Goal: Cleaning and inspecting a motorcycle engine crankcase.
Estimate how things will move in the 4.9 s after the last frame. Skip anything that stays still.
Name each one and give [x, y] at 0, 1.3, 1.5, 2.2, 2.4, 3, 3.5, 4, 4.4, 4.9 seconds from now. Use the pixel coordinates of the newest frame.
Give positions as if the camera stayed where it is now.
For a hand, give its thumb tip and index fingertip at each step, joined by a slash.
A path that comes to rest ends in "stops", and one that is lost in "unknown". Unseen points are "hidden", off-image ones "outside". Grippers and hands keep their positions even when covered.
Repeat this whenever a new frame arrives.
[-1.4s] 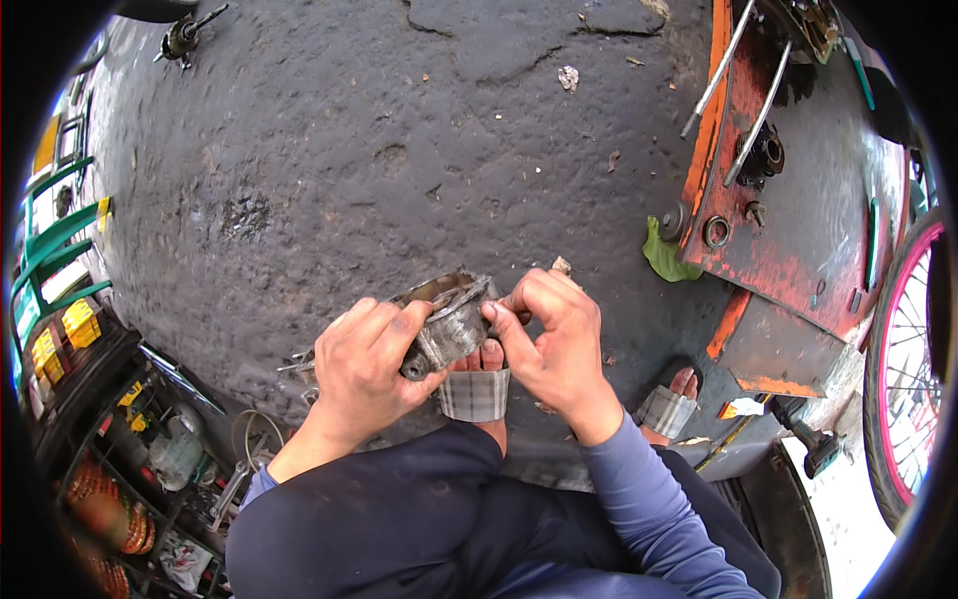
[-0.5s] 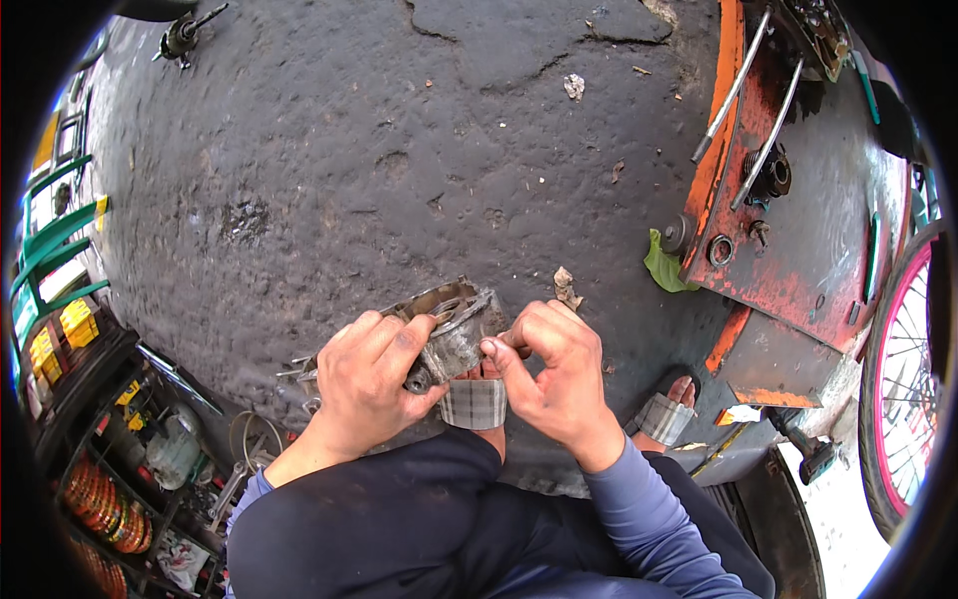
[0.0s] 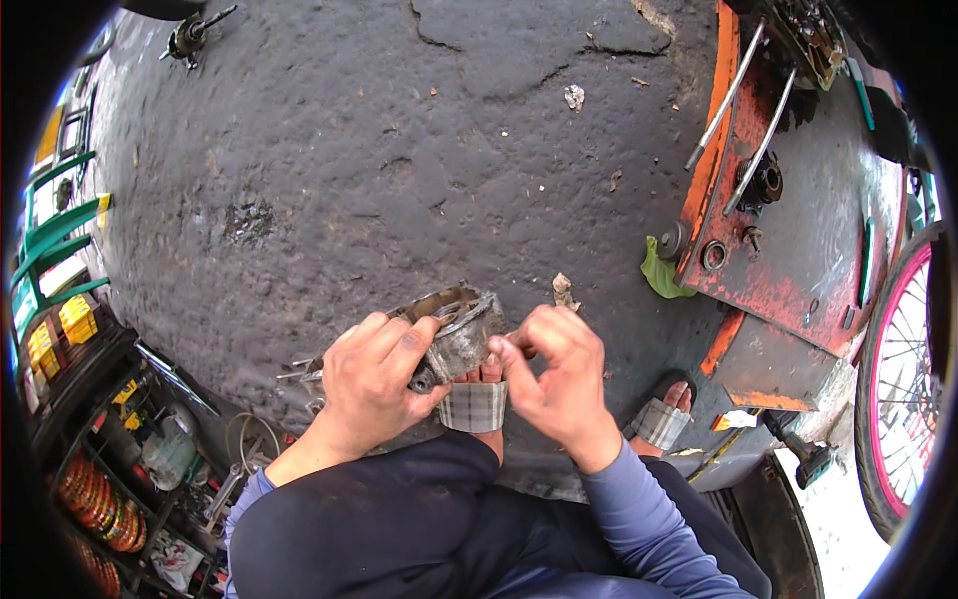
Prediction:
grey metal crankcase half: [449, 337] [480, 325] [485, 320] stops
left hand: [438, 379]/[436, 320] [486, 367]/[479, 295] stops
right hand: [499, 344]/[522, 356] [523, 326]/[544, 337] [516, 329]/[541, 337] [517, 308]/[539, 314] [523, 314]/[544, 318] [517, 317]/[525, 310] [521, 313]/[526, 304] [523, 328]/[530, 322] [524, 333]/[529, 325] [501, 319]/[526, 323]

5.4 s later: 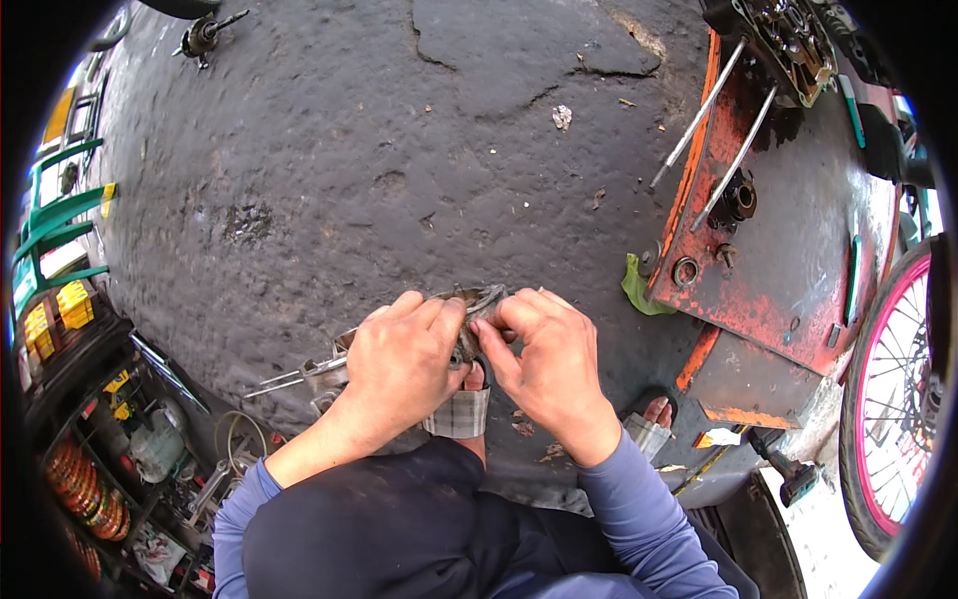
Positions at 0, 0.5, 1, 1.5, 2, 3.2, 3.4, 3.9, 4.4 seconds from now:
left hand: [467, 370]/[458, 306] [460, 360]/[462, 305] [462, 363]/[463, 307] [467, 369]/[458, 311] [467, 368]/[456, 317] [461, 358]/[464, 309] [460, 355]/[461, 308] [455, 355]/[458, 306] [450, 359]/[455, 307]
right hand: [486, 322]/[506, 326] [477, 324]/[498, 325] [481, 315]/[498, 319] [492, 335]/[496, 321] [486, 374]/[489, 353] [496, 373]/[506, 363] [484, 355]/[495, 344] [500, 375]/[514, 370] [490, 320]/[508, 330]

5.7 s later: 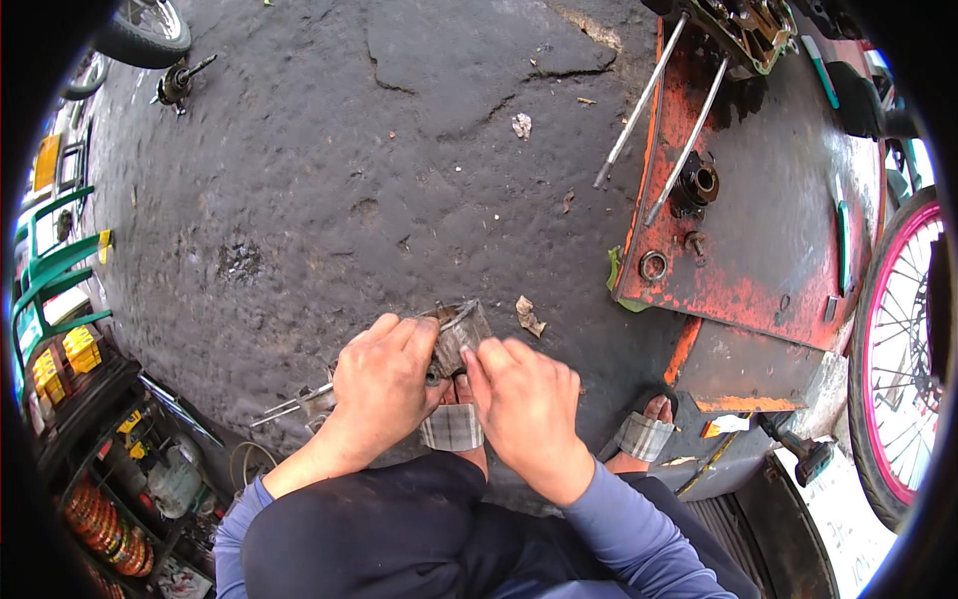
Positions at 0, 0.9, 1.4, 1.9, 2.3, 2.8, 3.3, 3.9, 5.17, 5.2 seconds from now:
grey metal crankcase half: [449, 338] [443, 340] [394, 352] [394, 361] [399, 360] [398, 362] [400, 360] [401, 359] hidden hidden
thin metal scraper tool: hidden hidden [459, 353] [437, 349] hidden hidden hidden hidden hidden hidden
left hand: [438, 376]/[438, 327] [440, 376]/[440, 325] [379, 382]/[368, 337] [388, 391]/[380, 340] [388, 392]/[382, 343] [395, 395]/[390, 343] [402, 390]/[393, 338] [403, 389]/[394, 339] unknown
right hand: [467, 351]/[487, 364] [464, 359]/[470, 350] [455, 360]/[458, 352] [443, 350]/[441, 338] [461, 359]/[441, 339] [438, 381]/[432, 366] [433, 398]/[436, 383] [439, 387]/[442, 376] [432, 369]/[438, 361] [432, 369]/[439, 362]

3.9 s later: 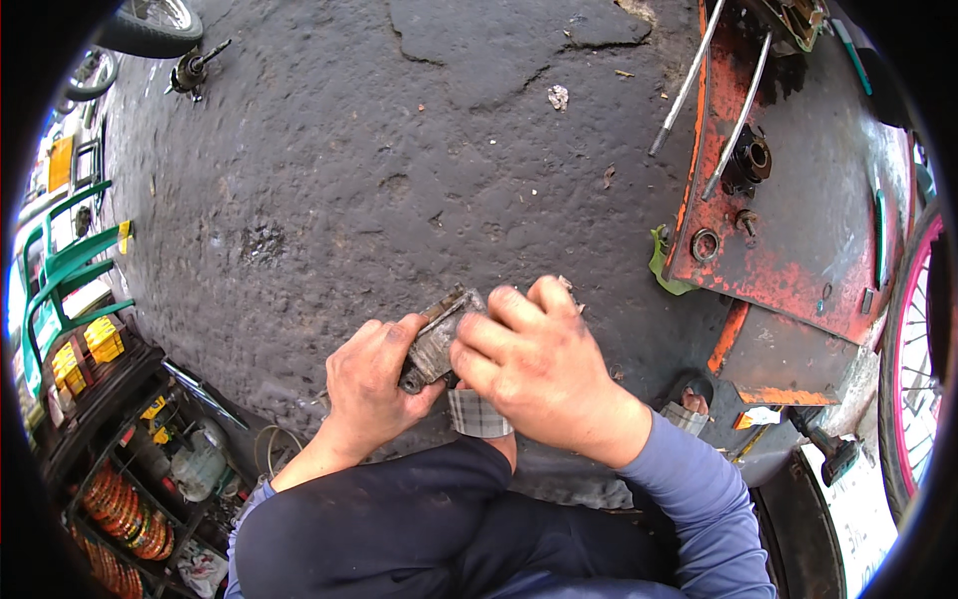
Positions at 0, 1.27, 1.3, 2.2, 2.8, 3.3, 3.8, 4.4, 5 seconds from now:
right hand: [476, 371]/[478, 360] [468, 353]/[474, 344] [468, 352]/[475, 346] [482, 354]/[492, 356] [484, 352]/[491, 351] [481, 355]/[490, 355] [470, 337]/[469, 321] [462, 342]/[459, 326] [462, 339]/[460, 323]

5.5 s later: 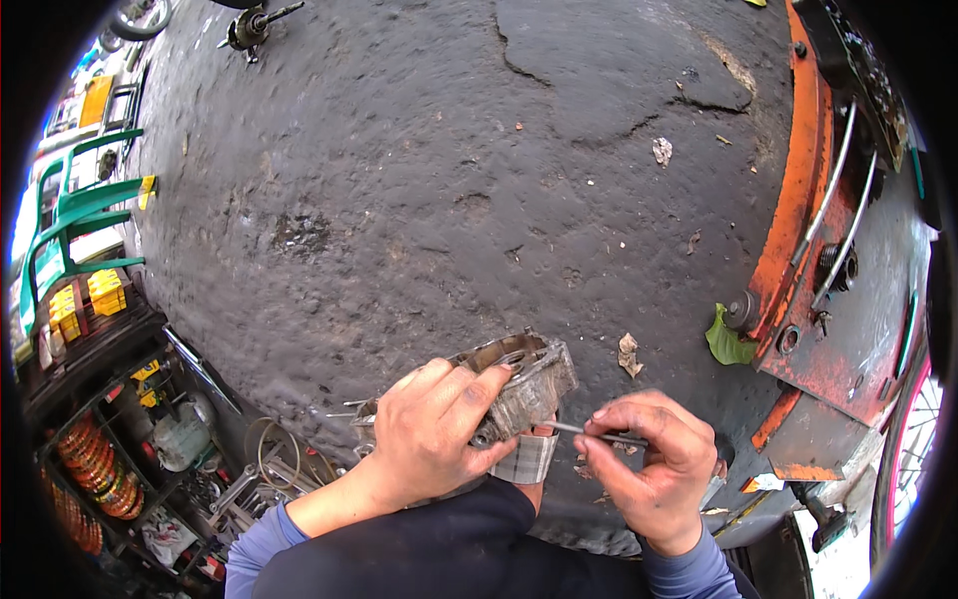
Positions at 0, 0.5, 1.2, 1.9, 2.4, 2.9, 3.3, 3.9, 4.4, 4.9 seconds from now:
thin metal scraper tool: [593, 433] [573, 431] [553, 449] [572, 451] [591, 388] [568, 410] [596, 387] [595, 385] [597, 405] [594, 410]
right hand: [585, 436]/[596, 414] [532, 426]/[544, 410] [520, 454]/[533, 456] [542, 438]/[553, 436] [558, 377]/[571, 375] [542, 393]/[549, 392] [567, 371]/[578, 369] [568, 379]/[577, 373] [567, 399]/[574, 395] [566, 402]/[579, 400]

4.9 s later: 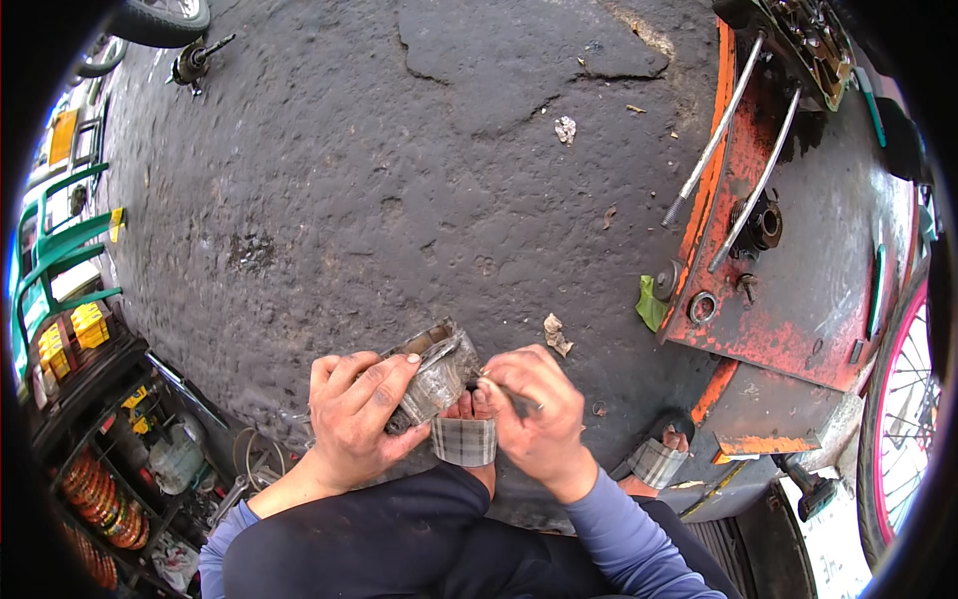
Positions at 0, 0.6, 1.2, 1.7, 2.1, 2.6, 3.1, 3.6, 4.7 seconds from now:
thin metal scraper tool: [509, 391] [514, 400] [500, 415] [508, 389] [511, 391] [504, 388] [497, 382] [500, 367] [503, 379]
right hand: [482, 384]/[492, 381] [486, 389]/[492, 387] [477, 398]/[479, 396] [481, 381]/[487, 377] [485, 380]/[488, 377] [475, 374]/[479, 369] [461, 376]/[465, 371] [466, 360]/[471, 353] [470, 370]/[475, 367]

